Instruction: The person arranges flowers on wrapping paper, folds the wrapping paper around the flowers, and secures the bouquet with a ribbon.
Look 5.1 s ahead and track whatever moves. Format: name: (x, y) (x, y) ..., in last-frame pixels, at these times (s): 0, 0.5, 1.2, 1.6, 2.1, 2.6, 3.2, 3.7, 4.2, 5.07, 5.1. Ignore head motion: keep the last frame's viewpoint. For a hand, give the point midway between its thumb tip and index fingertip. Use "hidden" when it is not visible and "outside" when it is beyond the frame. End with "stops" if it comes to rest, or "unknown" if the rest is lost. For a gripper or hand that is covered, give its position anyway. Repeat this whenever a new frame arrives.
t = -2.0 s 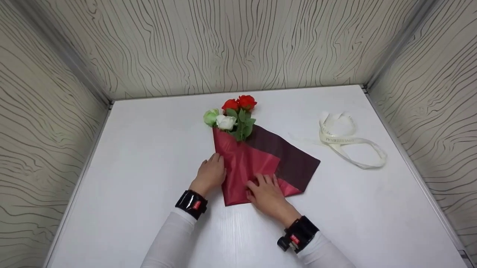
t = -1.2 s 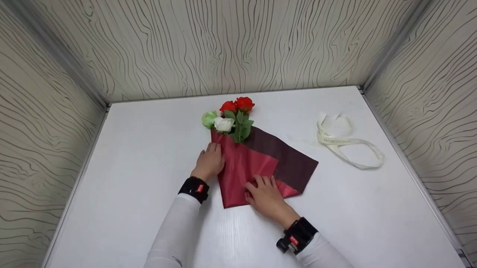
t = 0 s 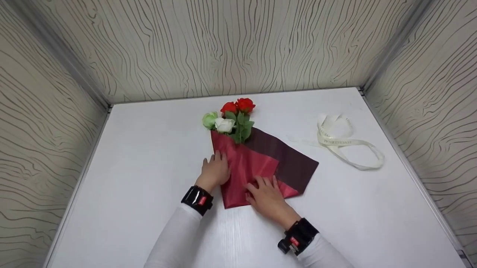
dark red wrapping paper: (256, 166) (257, 158) (256, 158) (256, 158) (256, 158) (256, 158) (256, 158) (256, 158) (253, 157) (241, 156) (240, 156)
left hand: (233, 167) (244, 199) (247, 204) stops
right hand: (252, 198) (253, 189) (255, 207) (276, 207) (295, 200) (294, 198) (287, 201) (288, 201) (275, 197) (262, 198) (261, 198)

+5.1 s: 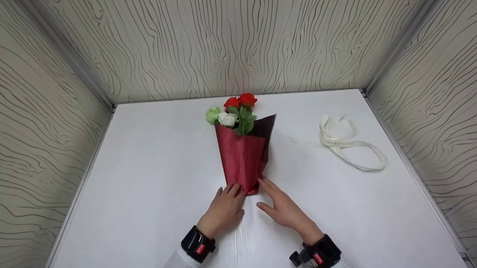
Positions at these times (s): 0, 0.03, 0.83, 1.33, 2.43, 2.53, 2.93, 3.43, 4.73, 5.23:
dark red wrapping paper: (244, 156) (242, 156) (236, 153) (232, 153) (232, 153) (232, 153) (230, 153) (235, 160) stops
bunch of red, white and green roses: (234, 113) (234, 113) (234, 113) (234, 113) (234, 113) (234, 113) (234, 113) (244, 115) stops
right hand: (264, 197) (263, 197) (248, 199) (250, 191) (252, 205) (253, 204) (254, 206) (254, 209) (263, 184) (265, 202)

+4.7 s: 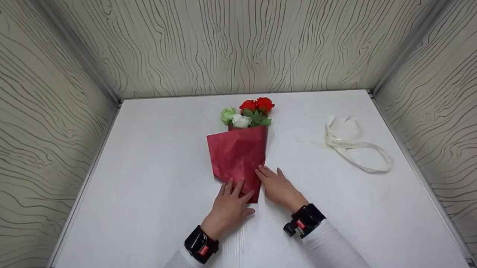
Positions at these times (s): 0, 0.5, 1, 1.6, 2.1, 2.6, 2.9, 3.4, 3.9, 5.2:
right hand: (266, 183) (268, 201) (269, 197) (268, 166) (269, 153) (269, 144) (270, 146) (267, 174) (267, 200) (267, 197)

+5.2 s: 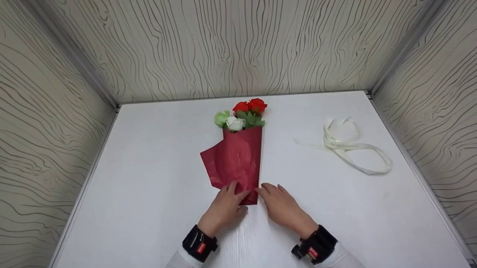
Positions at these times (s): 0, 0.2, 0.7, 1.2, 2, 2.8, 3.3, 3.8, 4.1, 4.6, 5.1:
dark red wrapping paper: (236, 161) (237, 161) (234, 160) (235, 162) (235, 161) (221, 155) (200, 145) (195, 142) stops
bunch of red, white and green roses: (241, 115) (241, 115) (241, 115) (241, 115) (240, 116) (222, 111) (201, 104) stops
cream printed ribbon: (350, 147) (350, 147) (350, 147) (350, 147) (350, 147) (350, 147) (350, 147) (350, 147) (351, 147) (334, 154) (285, 172)
left hand: (254, 205) (250, 203) (245, 203) (249, 207) (251, 207) (240, 199) (219, 187) (210, 180) (208, 179) (208, 175) (255, 182)
right hand: (267, 201) (264, 204) (264, 201) (262, 198) (264, 197) (250, 185) (266, 174) (326, 153) (334, 156) (298, 158) (250, 185)

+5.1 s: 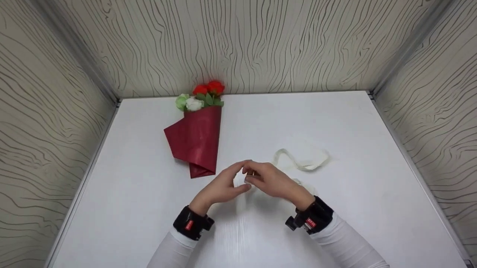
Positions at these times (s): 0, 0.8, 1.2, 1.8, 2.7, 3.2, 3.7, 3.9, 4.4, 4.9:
cream printed ribbon: (287, 170) (258, 187) (263, 166) (275, 154) (278, 152) (252, 181) (261, 187) (249, 185) (241, 172) (244, 171)
left hand: (256, 180) (242, 188) (202, 172) (168, 168) (128, 175) (252, 174) (262, 189) (251, 184) (218, 181) (204, 180)
right hand: (251, 182) (275, 190) (322, 162) (349, 155) (376, 149) (292, 172) (279, 182) (290, 178) (325, 161) (337, 160)

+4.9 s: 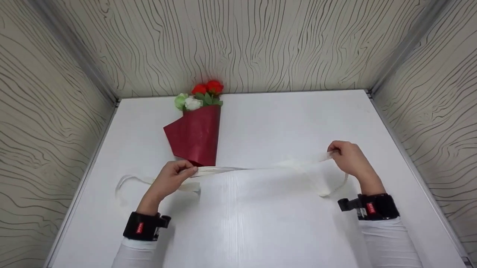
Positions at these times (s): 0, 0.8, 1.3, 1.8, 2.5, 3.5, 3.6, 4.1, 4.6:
cream printed ribbon: (242, 169) (241, 178) (242, 162) (248, 144) (250, 151) (248, 179) stops
left hand: (203, 178) (231, 183) (176, 167) (124, 154) (107, 161) (133, 185) (133, 185) (137, 176) (181, 159)
right hand: (335, 158) (262, 189) (321, 167) (391, 144) (415, 151) (381, 174) (382, 173) (380, 167) (335, 155)

